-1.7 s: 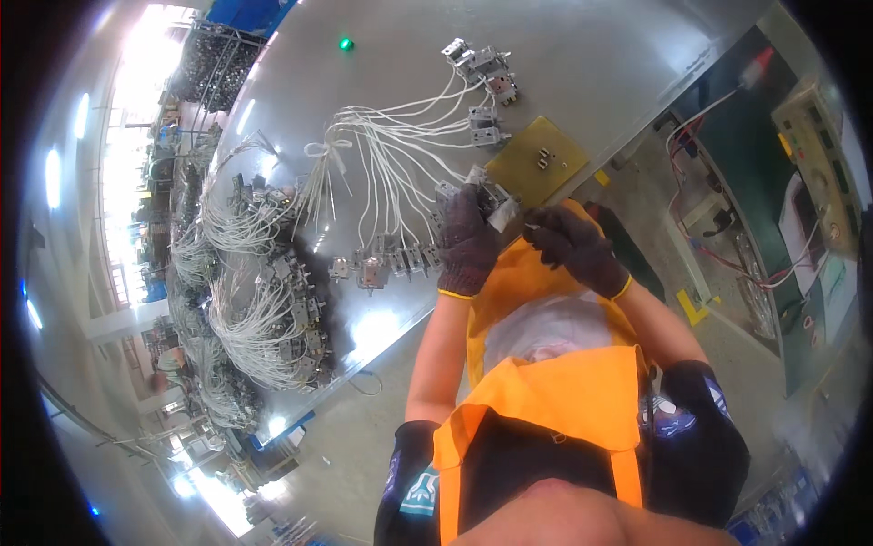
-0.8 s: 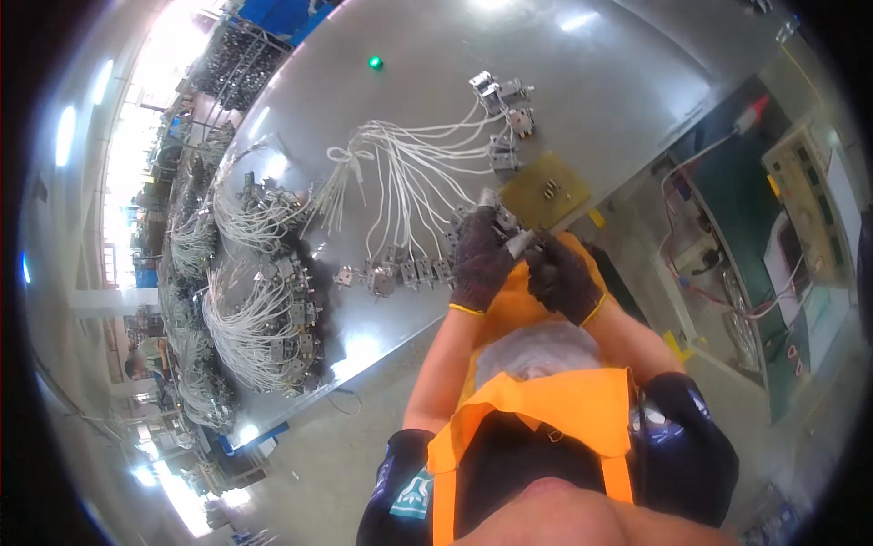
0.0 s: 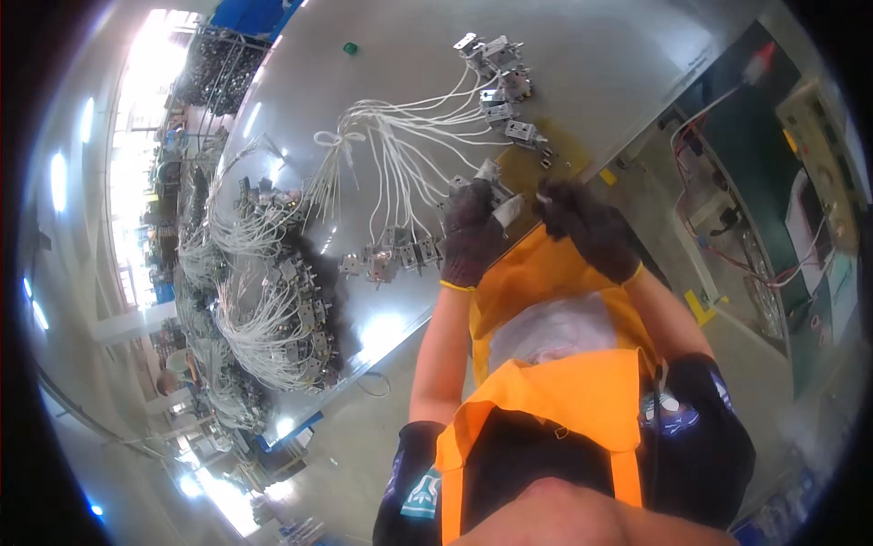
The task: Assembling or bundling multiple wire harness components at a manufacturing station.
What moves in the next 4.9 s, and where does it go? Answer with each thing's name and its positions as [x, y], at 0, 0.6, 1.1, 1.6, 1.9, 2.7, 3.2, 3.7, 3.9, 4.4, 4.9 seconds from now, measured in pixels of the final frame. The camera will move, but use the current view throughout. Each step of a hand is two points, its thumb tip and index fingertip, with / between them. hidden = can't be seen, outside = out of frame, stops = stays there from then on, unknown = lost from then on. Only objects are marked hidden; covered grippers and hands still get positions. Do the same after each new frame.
tied bundle of white wires with metal switches: [426, 161] [428, 156] [417, 158] [410, 161] [420, 159] [416, 155] [421, 153] [416, 152] [416, 153] [405, 160] [435, 147]
small metal tool: [543, 198] [528, 194] [517, 191] [545, 202] [504, 187] hidden hidden hidden hidden hidden [540, 164]
left hand: [511, 204]/[495, 174] [528, 193]/[498, 163] [502, 228]/[476, 199] [513, 187]/[461, 159] [471, 211]/[449, 183] [527, 195]/[502, 170] [515, 191]/[503, 170] [484, 189]/[456, 165] [486, 198]/[461, 169] [494, 212]/[465, 179] [511, 203]/[486, 174]
right hand: [553, 203]/[541, 194] [534, 220]/[525, 225] [535, 197]/[521, 195] [546, 199]/[533, 192] [526, 186]/[513, 175] [540, 225]/[532, 211] [540, 217]/[529, 223] [492, 283]/[482, 271] [459, 304]/[454, 294] [525, 188]/[514, 190] [553, 166]/[542, 164]

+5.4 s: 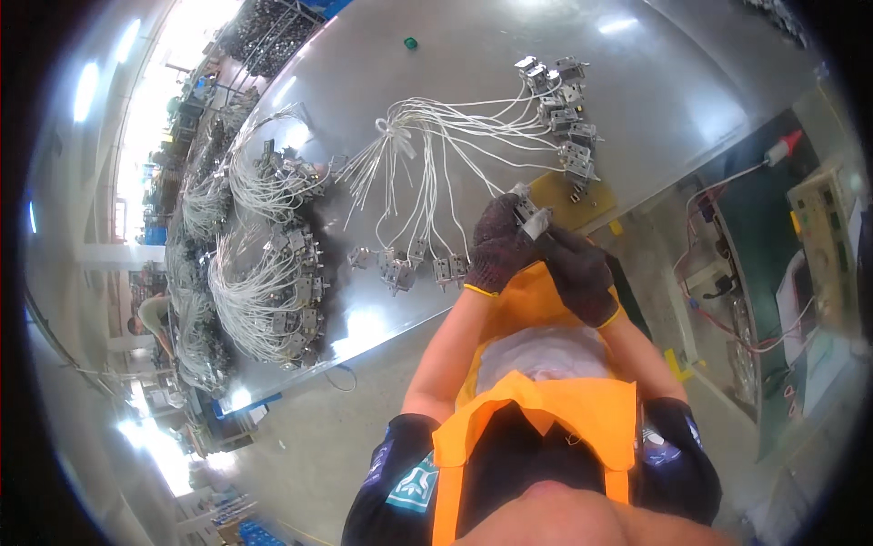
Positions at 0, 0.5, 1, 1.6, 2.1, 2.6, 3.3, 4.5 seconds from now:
left hand: [545, 216]/[524, 193] [546, 225]/[520, 192] [551, 219]/[523, 184] [553, 208]/[533, 186] [561, 235]/[527, 191] [489, 285]/[479, 235] [530, 251]/[514, 211] [539, 223]/[526, 202]
right hand: [553, 248]/[545, 233] [558, 246]/[544, 244] [589, 211]/[577, 206] [555, 247]/[545, 238] [577, 238]/[562, 234] [520, 258]/[509, 249] [559, 189]/[552, 173] [551, 253]/[545, 237]

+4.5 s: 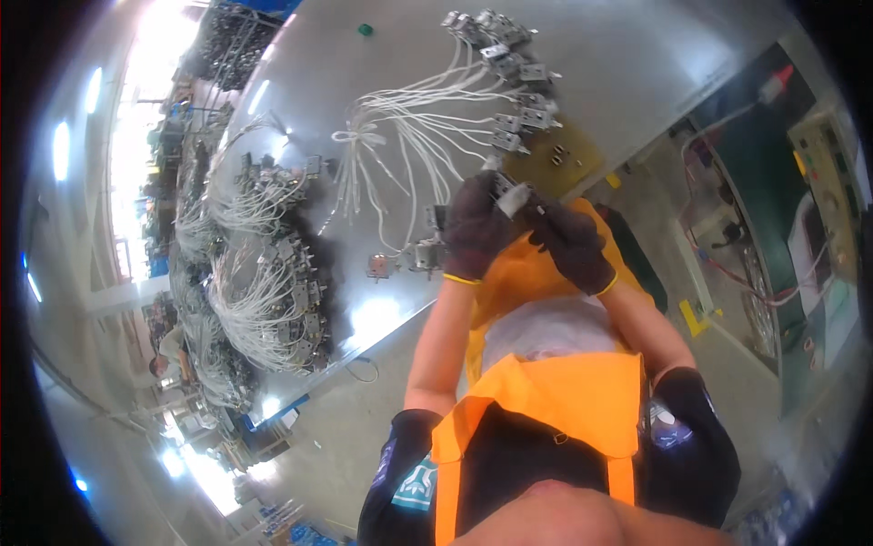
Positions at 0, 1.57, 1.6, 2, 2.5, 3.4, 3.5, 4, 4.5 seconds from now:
small metal tool: [540, 209] hidden hidden hidden [547, 188] [532, 219] [531, 213] [530, 185] [528, 153]
left hand: [518, 196]/[501, 175] [508, 217]/[481, 177] [510, 215]/[482, 177] [479, 222]/[463, 183] [517, 209]/[493, 171] [520, 208]/[503, 183] [521, 197]/[499, 173] [527, 196]/[498, 171] [498, 206]/[477, 172]
right hand: [536, 225]/[527, 209] [463, 298]/[450, 288] [462, 305]/[452, 296] [520, 208]/[506, 203] [559, 191]/[548, 184] [528, 233]/[522, 210] [529, 224]/[523, 202] [540, 206]/[531, 217] [543, 174]/[527, 156]

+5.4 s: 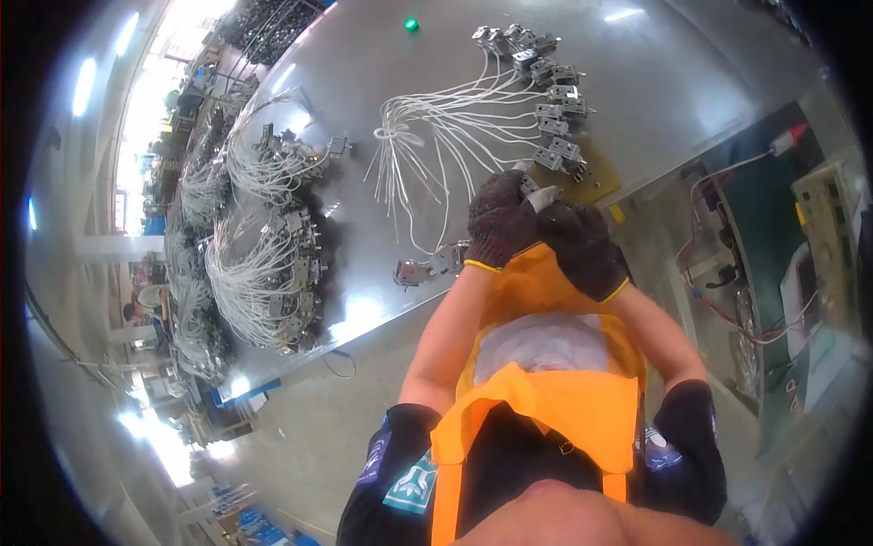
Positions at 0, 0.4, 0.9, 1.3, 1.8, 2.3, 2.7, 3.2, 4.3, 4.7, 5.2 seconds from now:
small metal tool: hidden hidden [574, 199] [570, 213] [563, 231] [557, 250] [489, 247] hidden hidden hidden hidden
left hand: [553, 197]/[532, 179] [547, 208]/[524, 174] [545, 204]/[522, 170] [544, 191]/[534, 175] [549, 194]/[536, 169] [417, 281]/[386, 259] [479, 274]/[448, 238] [455, 274]/[439, 256] [473, 274]/[464, 233] [481, 277]/[485, 237] [454, 277]/[457, 246]
right hand: [554, 231]/[544, 222] [555, 238]/[550, 226] [581, 212]/[578, 192] [548, 233]/[544, 219] [560, 218]/[553, 221] [566, 253]/[555, 242] [503, 254]/[494, 238] [492, 228]/[486, 218] [514, 246]/[511, 230] [513, 248]/[512, 232] [509, 256]/[506, 241]

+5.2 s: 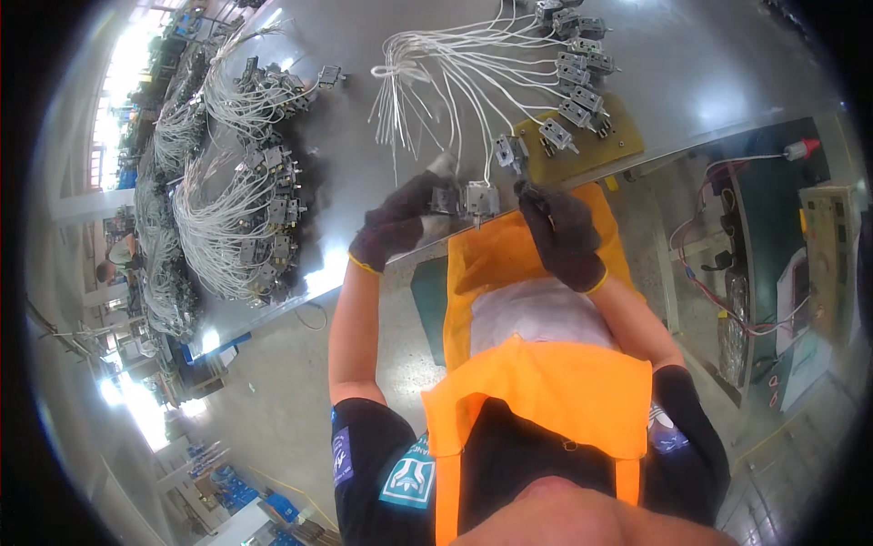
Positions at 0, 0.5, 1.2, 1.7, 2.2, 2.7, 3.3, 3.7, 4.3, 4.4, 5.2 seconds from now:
tied bundle of white wires with metal switches: [482, 76] [474, 78] [468, 86] [468, 85] [468, 90] [467, 75] [464, 75] [468, 69] [477, 67] stops
small metal tool: hidden hidden hidden hidden hidden hidden hidden hidden [593, 121] [608, 148] [574, 177]
left hand: [454, 221]/[459, 187] [421, 221]/[427, 185] [469, 227]/[464, 186] [509, 237]/[483, 187] [504, 256]/[480, 179] [501, 213]/[504, 163] [498, 201]/[498, 181] [502, 193]/[498, 164] [534, 171]/[515, 122] [541, 170]/[522, 121] [557, 159]/[538, 128]
right hand: [521, 202]/[521, 185] [471, 193]/[468, 181] [482, 176]/[478, 166] [523, 208]/[521, 192] [543, 197]/[546, 182] [543, 178]/[545, 163] [553, 171]/[550, 159] [533, 150]/[529, 136] [602, 117]/[591, 115] [619, 142]/[603, 142] [565, 189]/[561, 172]

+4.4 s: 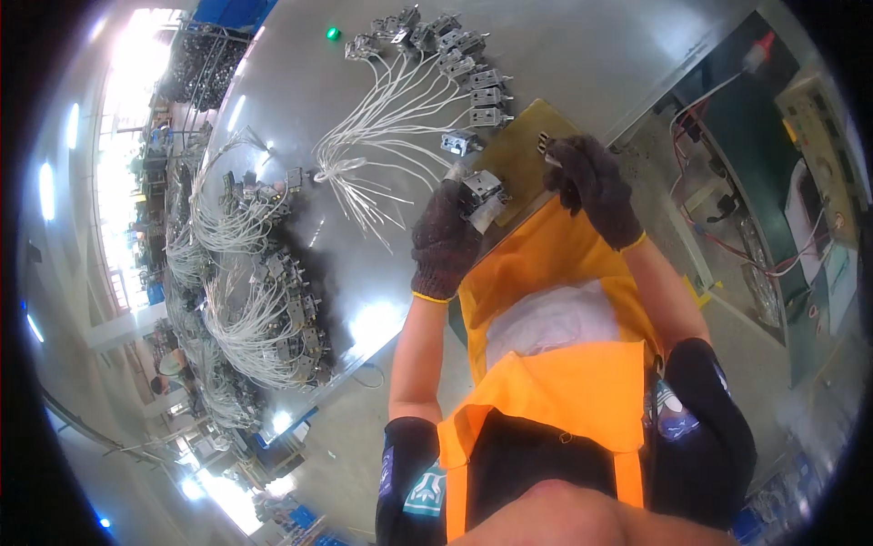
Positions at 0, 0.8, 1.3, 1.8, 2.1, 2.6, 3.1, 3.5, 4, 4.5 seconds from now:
small metal tool: [552, 161] [535, 200] [534, 196] [533, 193] [538, 197] [529, 192] [511, 143] [508, 128] [540, 174] hidden
left hand: [498, 208]/[465, 168] [509, 193]/[481, 169] [517, 177]/[489, 163] [524, 182]/[498, 167] [507, 187]/[459, 167] [501, 224]/[458, 191] [501, 200]/[476, 176] [493, 206]/[464, 169] [494, 202]/[463, 161] [503, 205]/[474, 158]
right hand: [560, 152]/[547, 155] [529, 216]/[521, 199] [526, 208]/[518, 193] [537, 207]/[525, 192] [552, 194]/[532, 192] [546, 196]/[532, 186] [527, 156]/[514, 144] [524, 134]/[514, 128] [559, 171]/[542, 171] [554, 214]/[543, 201]

